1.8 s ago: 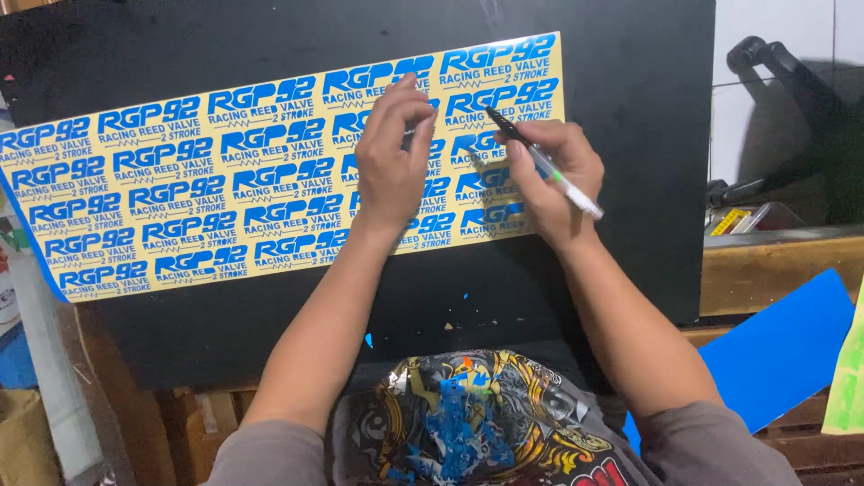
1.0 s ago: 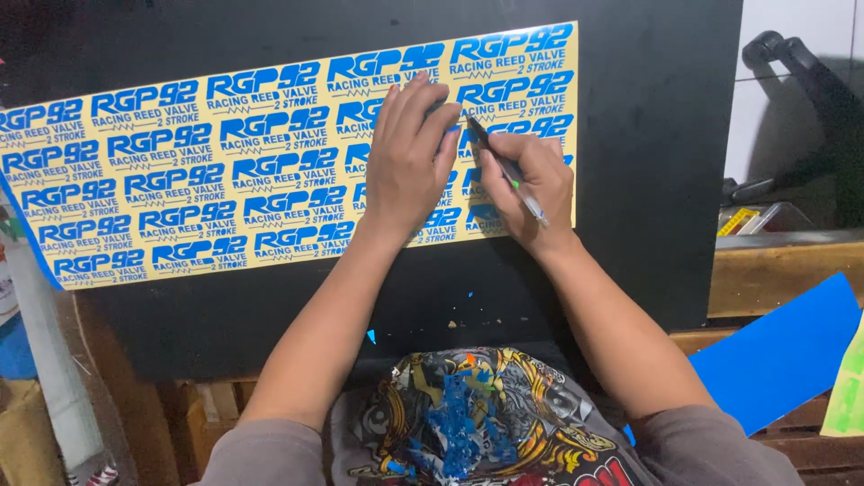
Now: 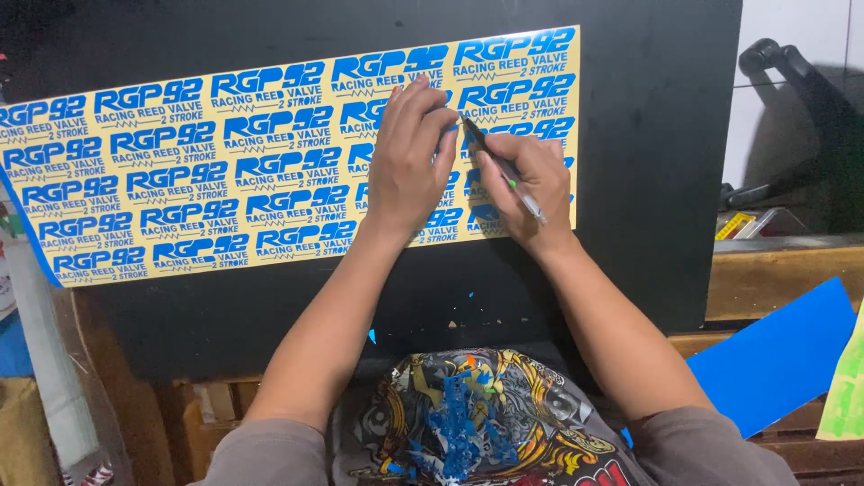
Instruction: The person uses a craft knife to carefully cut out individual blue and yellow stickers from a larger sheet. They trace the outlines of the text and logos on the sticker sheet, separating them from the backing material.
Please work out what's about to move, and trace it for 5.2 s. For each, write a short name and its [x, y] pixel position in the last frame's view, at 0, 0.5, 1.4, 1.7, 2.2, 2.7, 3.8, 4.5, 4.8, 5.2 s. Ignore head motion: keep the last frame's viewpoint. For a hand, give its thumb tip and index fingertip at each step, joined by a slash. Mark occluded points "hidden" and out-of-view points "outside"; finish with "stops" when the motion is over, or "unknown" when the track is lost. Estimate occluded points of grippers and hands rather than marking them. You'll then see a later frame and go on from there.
pen-style craft knife with black tip: [502, 170] [581, 163] [545, 167] [545, 167] [662, 147] [590, 174] [618, 183] [581, 206] [566, 209] [569, 209]
left hand: [455, 129]/[457, 115] [454, 128]/[456, 120] [499, 126]/[502, 102] [500, 126]/[507, 106] [490, 116]/[496, 114] [537, 124]/[547, 108] [533, 125]/[539, 119] [511, 166]/[519, 149] [525, 164]/[528, 142] [524, 162]/[535, 147]
right hand: [481, 159]/[486, 145] [539, 135]/[550, 137] [521, 152]/[533, 139] [521, 151]/[534, 139] [638, 121]/[641, 111] [571, 152]/[581, 142] [596, 159]/[604, 147] [557, 182]/[573, 168] [541, 187]/[551, 179] [548, 187]/[553, 179]

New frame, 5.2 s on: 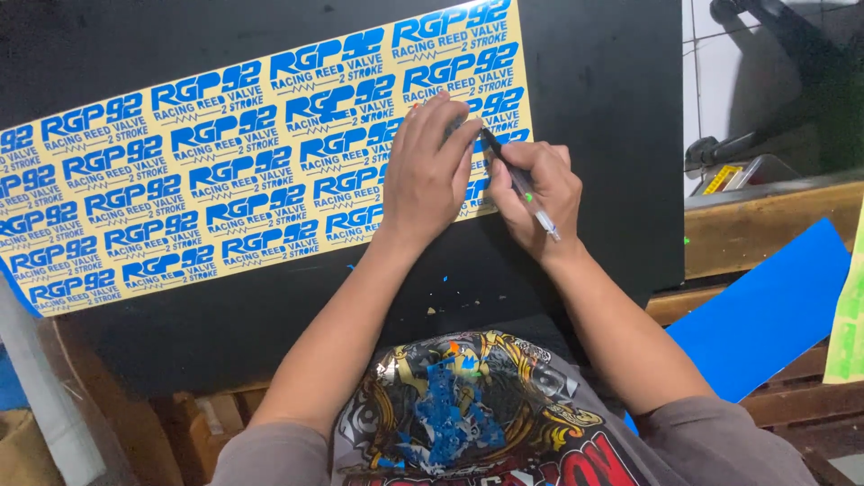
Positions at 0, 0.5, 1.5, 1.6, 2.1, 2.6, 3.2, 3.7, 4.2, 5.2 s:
pen-style craft knife with black tip: [520, 185] [548, 191] [544, 191] [543, 190] [552, 191] [539, 184] [574, 180] [502, 182] [502, 186] [472, 175]
left hand: [472, 142]/[480, 125] [495, 136]/[495, 122] [495, 140]/[493, 126] [496, 141]/[496, 122] [498, 142]/[497, 130] [491, 136]/[492, 122] [457, 107]/[460, 98] [457, 147]/[456, 132] [455, 146]/[460, 127] [421, 134]/[419, 115]
right hand: [496, 165]/[500, 156] [526, 168]/[532, 164] [522, 171]/[530, 166] [521, 169]/[531, 166] [520, 172]/[524, 168] [515, 163]/[519, 154] [546, 159]/[554, 152] [481, 166]/[488, 157] [475, 170]/[486, 159] [446, 160]/[453, 149]

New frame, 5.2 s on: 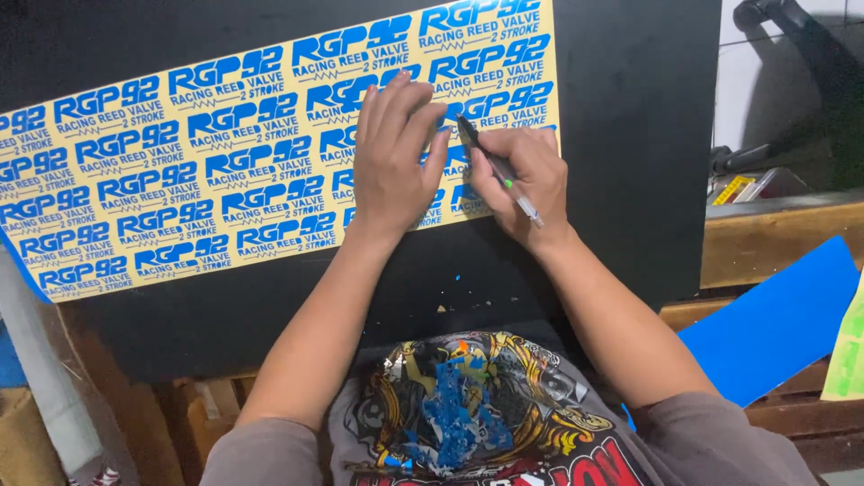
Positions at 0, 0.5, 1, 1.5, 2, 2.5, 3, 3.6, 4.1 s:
pen-style craft knife with black tip: [499, 173] [508, 181] [499, 184] [507, 186] [493, 185] [515, 179] [492, 182] [496, 178] [638, 144]
left hand: [448, 129]/[447, 109] [440, 133]/[440, 125] [441, 149]/[442, 134] [433, 137]/[431, 135] [435, 145]/[433, 134] [429, 134]/[432, 129] [436, 145]/[433, 133] [435, 142]/[435, 134] [376, 105]/[375, 99]
right hand: [473, 157]/[481, 146] [477, 169]/[482, 156] [469, 172]/[481, 163] [476, 174]/[483, 166] [463, 172]/[469, 164] [483, 167]/[483, 153] [463, 173]/[468, 162] [466, 174]/[469, 159] [616, 124]/[614, 105]

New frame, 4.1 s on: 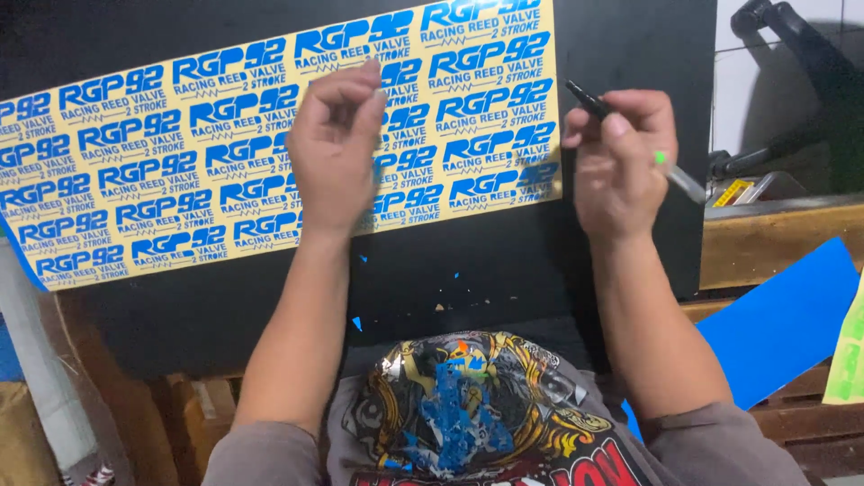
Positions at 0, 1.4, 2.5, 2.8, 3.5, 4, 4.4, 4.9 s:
pen-style craft knife with black tip: [636, 142] [569, 206] [555, 203] [555, 200] [555, 199] [578, 196] [539, 213] [508, 208]
left hand: [377, 96]/[376, 90] [523, 156]/[524, 134] [506, 152]/[505, 135] [508, 154]/[511, 140] [503, 154]/[506, 144] [493, 142]/[499, 143] [450, 149]/[453, 138] [456, 164]/[456, 147]
right hand: [613, 121]/[612, 104] [547, 180]/[556, 176] [529, 183]/[538, 177] [529, 182]/[537, 176] [529, 183]/[536, 175] [551, 178]/[556, 161] [504, 193]/[518, 174] [478, 189]/[485, 179]

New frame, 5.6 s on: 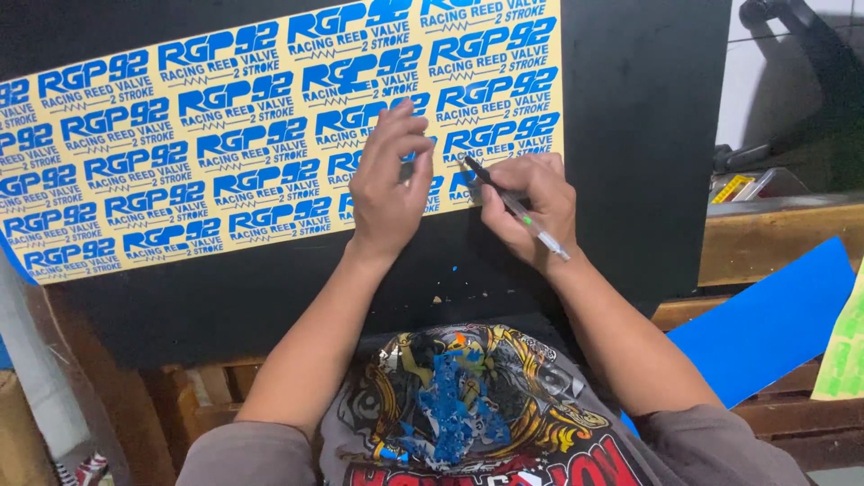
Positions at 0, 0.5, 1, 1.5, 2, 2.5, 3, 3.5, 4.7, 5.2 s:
pen-style craft knife with black tip: [516, 209] [510, 211] [512, 213] [500, 209] [580, 197] [559, 211] [562, 211] [551, 218] [540, 209] [571, 216]
left hand: [430, 148]/[434, 148] [446, 177]/[449, 158] [448, 174]/[449, 163] [442, 171]/[442, 160] [430, 164]/[430, 160] [505, 160]/[509, 136] [506, 163]/[510, 149] [503, 166]/[506, 147] [481, 165]/[484, 149] [475, 159]/[475, 157]
right hand: [480, 187]/[489, 178] [476, 191]/[484, 186] [476, 197]/[480, 190] [466, 195]/[471, 185] [534, 178]/[541, 168] [534, 187]/[546, 183] [531, 187]/[538, 180] [529, 189]/[537, 186] [509, 188]/[519, 181] [537, 193]/[545, 182]

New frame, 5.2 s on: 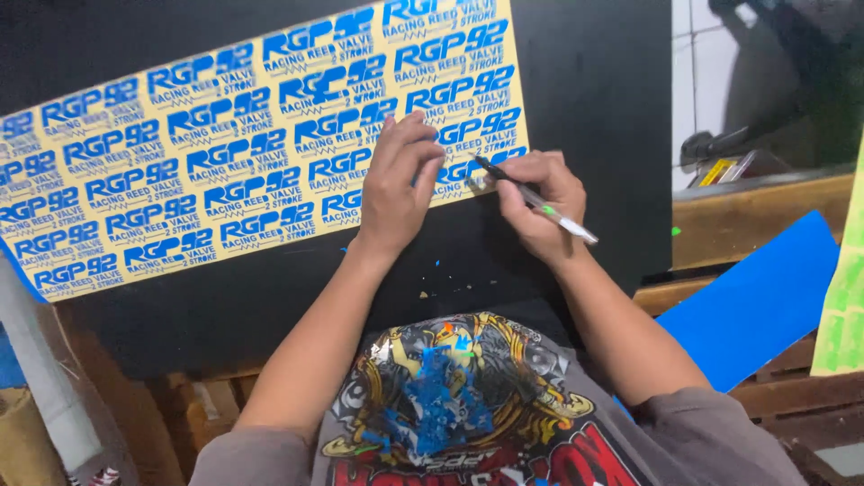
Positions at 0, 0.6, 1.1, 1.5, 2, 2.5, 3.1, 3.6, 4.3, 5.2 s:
pen-style craft knife with black tip: [536, 201] [546, 214] [543, 209] [555, 210] [537, 201] [550, 208] [541, 208] [539, 208] [551, 220] [543, 218]
left hand: [445, 155]/[445, 153] [493, 161]/[501, 148] [500, 161]/[503, 144] [493, 155]/[490, 150] [493, 154]/[494, 136] [492, 154]/[491, 148] [493, 164]/[504, 151] [495, 163]/[500, 146] [483, 163]/[489, 163] [493, 174]/[504, 157]
right hand: [502, 182]/[509, 171] [526, 188]/[531, 187] [520, 184]/[524, 180] [526, 185]/[531, 176] [513, 175]/[517, 173] [516, 183]/[522, 174] [519, 186]/[528, 183] [515, 185]/[519, 177] [526, 199]/[533, 189] [521, 199]/[523, 187]

